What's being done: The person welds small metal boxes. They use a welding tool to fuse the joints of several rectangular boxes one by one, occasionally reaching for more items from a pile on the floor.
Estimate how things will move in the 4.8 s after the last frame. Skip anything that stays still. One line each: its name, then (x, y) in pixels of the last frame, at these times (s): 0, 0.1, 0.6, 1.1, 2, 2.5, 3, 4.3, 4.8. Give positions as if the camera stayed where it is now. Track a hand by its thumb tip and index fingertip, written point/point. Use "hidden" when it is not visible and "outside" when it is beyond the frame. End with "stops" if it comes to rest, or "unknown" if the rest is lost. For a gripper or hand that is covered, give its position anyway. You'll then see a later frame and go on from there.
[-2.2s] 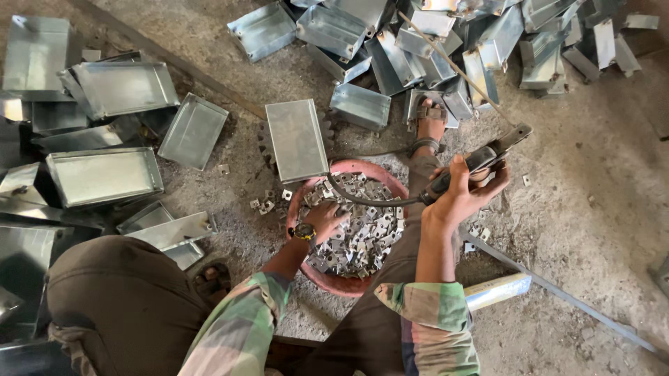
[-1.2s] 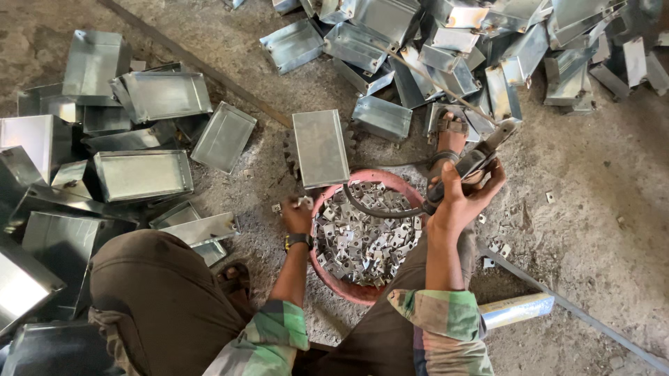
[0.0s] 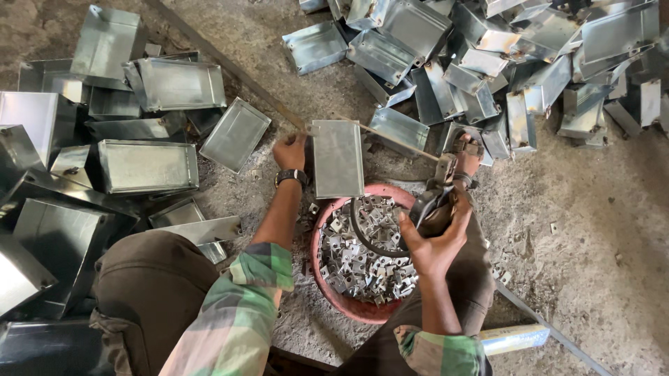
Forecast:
welding electrode holder: (435, 196) (432, 194) (426, 192) (437, 190) (472, 191) (467, 191) (463, 189) (426, 204) (420, 203)
left hand: (304, 131)/(300, 136) (303, 132)/(303, 135) (307, 132)/(302, 135) (293, 126)/(292, 122) (305, 154)/(312, 142) (312, 153)/(316, 148) (299, 131)/(299, 126) (317, 138)/(304, 144) (305, 135)/(298, 137)
right hand: (408, 214)/(453, 187) (403, 214)/(451, 186) (397, 212)/(444, 185) (409, 210)/(455, 187) (450, 197)/(485, 185) (447, 199)/(480, 184) (444, 192)/(479, 177) (396, 224)/(442, 201) (391, 224)/(436, 199)

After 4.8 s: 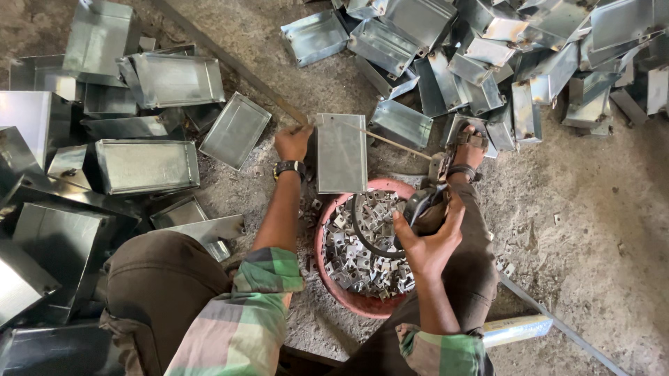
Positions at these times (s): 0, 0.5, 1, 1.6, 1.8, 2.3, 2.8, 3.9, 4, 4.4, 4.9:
welding electrode holder: (429, 192) (420, 194) (419, 193) (417, 191) (424, 195) (399, 199) (398, 197) (543, 213) (543, 211) (529, 211) (494, 194)
plain rectangular metal box: (342, 154) (342, 154) (342, 154) (342, 154) (342, 154) (342, 154) (342, 154) (332, 157) (331, 157) (337, 148) (329, 145)
small metal tab: (319, 120) hidden hidden hidden (315, 116) hidden hidden (312, 131) (300, 152) (361, 173) (358, 172)
left hand: (310, 125)/(303, 127) (312, 125)/(309, 126) (307, 126)/(306, 125) (307, 126)/(304, 127) (305, 124)/(302, 126) (261, 95)/(248, 94) (251, 93)/(243, 88) (353, 194)/(363, 172) (359, 182)/(363, 154) (344, 130)/(318, 103) (338, 241)/(326, 230)
right hand: (399, 213)/(445, 189) (390, 215)/(437, 187) (389, 215)/(435, 187) (387, 212)/(427, 186) (391, 215)/(439, 192) (376, 221)/(418, 187) (375, 222)/(415, 185) (520, 204)/(576, 216) (518, 202)/(572, 212) (498, 206)/(556, 208) (453, 203)/(516, 195)

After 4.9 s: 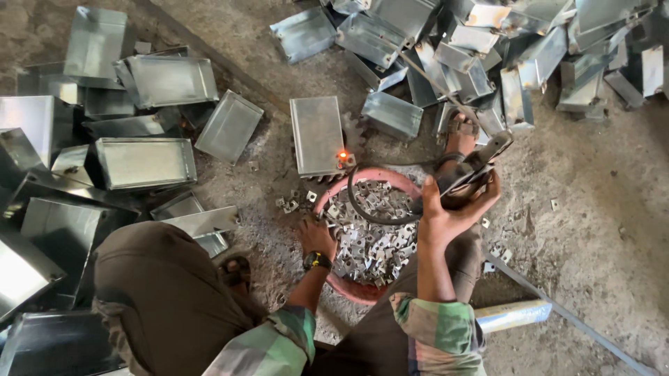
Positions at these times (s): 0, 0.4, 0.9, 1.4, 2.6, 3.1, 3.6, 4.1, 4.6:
welding electrode holder: (470, 169) (445, 165) (410, 162) (388, 165) (378, 167) (378, 172) (359, 179) (359, 180) (385, 175)
small metal tab: hidden (273, 141) (286, 110) (286, 113) hidden (297, 109) stops
left hand: (334, 233)/(321, 223) (276, 146)/(270, 139) (286, 111)/(280, 107) (286, 115)/(282, 123) (284, 118)/(279, 115) (284, 121)/(279, 120) (235, 102)/(226, 102) (225, 100)/(217, 96) (278, 152)/(274, 151)
right hand: (431, 180)/(492, 169) (412, 180)/(466, 164) (380, 183)/(427, 153) (359, 187)/(401, 156) (353, 188)/(392, 155) (348, 186)/(390, 158) (339, 200)/(375, 164) (340, 200)/(373, 164) (358, 184)/(401, 161)

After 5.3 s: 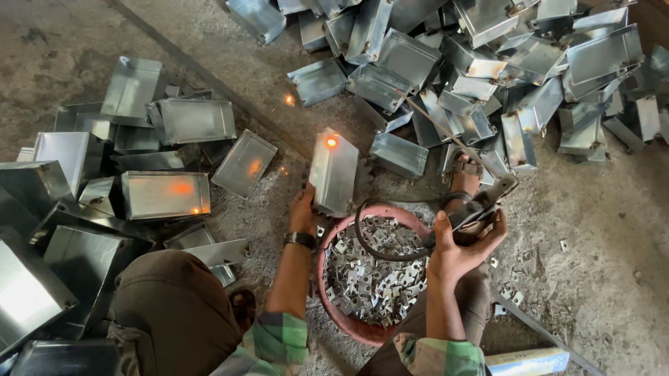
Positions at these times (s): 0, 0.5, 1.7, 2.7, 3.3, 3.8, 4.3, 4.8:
welding electrode holder: (476, 209) (482, 223) (483, 219) (466, 205) (435, 208) (418, 205) (403, 211) (400, 212)
plain rectangular metal box: (333, 173) (310, 67) hidden hidden hidden hidden hidden hidden
small metal tab: (330, 140) (289, 33) hidden hidden hidden hidden hidden hidden
left hand: (308, 187)/(316, 189) (256, 89)/(267, 96) (316, 203)/(327, 198) (335, 253)/(333, 255) (314, 166)/(312, 162) (312, 162)/(308, 164) (306, 160)/(303, 164) (304, 162)/(304, 165)
right hand: (442, 216)/(496, 207) (454, 224)/(507, 216) (454, 224)/(506, 216) (434, 215)/(486, 201) (405, 224)/(450, 198) (391, 226)/(433, 199) (379, 229)/(418, 198) (377, 230)/(415, 198)

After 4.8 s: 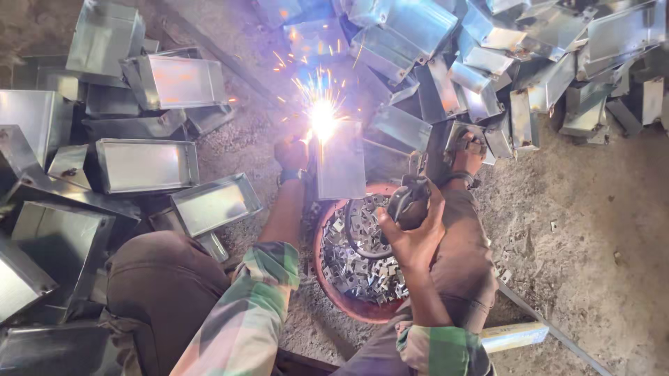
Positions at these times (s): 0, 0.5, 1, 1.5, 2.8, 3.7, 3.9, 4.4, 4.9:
welding electrode holder: (408, 194) (404, 194) (407, 196) (385, 199) (522, 220) (525, 209) (513, 206) (500, 197) (434, 192)
small metal tab: (314, 126) (315, 125) (316, 124) hidden (317, 139) (367, 187) stops
left hand: (303, 134)/(303, 136) (301, 136)/(299, 135) (306, 133)/(300, 142) (270, 114)/(262, 114) (365, 218)/(365, 222) (301, 173)/(292, 175) (347, 229)/(337, 229) (341, 223)/(337, 220) (312, 131)/(307, 124)
right hand: (382, 211)/(425, 181) (381, 210)/(420, 179) (377, 209)/(425, 181) (367, 222)/(402, 187) (497, 208)/(544, 217) (503, 205)/(549, 209) (490, 202)/(535, 202) (470, 198)/(518, 192) (405, 202)/(451, 180)

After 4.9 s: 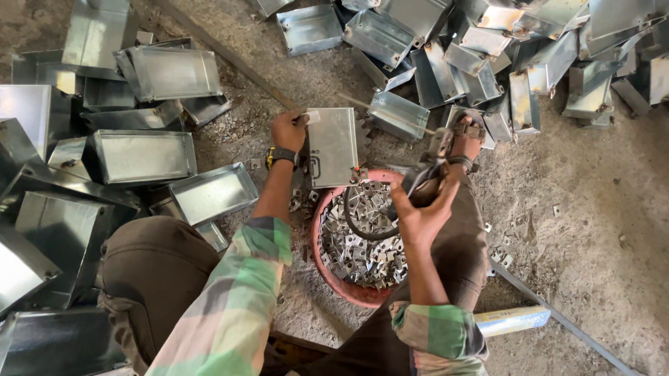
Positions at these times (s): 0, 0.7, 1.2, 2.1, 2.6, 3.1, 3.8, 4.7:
welding electrode holder: (426, 175) (401, 175) (394, 174) (405, 175) (391, 180) (378, 180) (373, 180) (488, 188)
small metal tab: (311, 117) (314, 118) hidden hidden (312, 114) hidden hidden (344, 117)
left hand: (308, 117)/(303, 109) (303, 127)/(300, 126) (302, 122)/(300, 120) (300, 120)/(297, 121) (302, 120)/(298, 127) (250, 100)/(245, 100) (253, 111)/(246, 108) (303, 150)/(311, 152)
right hand: (397, 185)/(444, 163) (375, 188)/(419, 161) (370, 192)/(407, 164) (383, 184)/(414, 162) (369, 197)/(409, 166) (359, 202)/(394, 165) (353, 203)/(387, 166) (452, 187)/(509, 182)

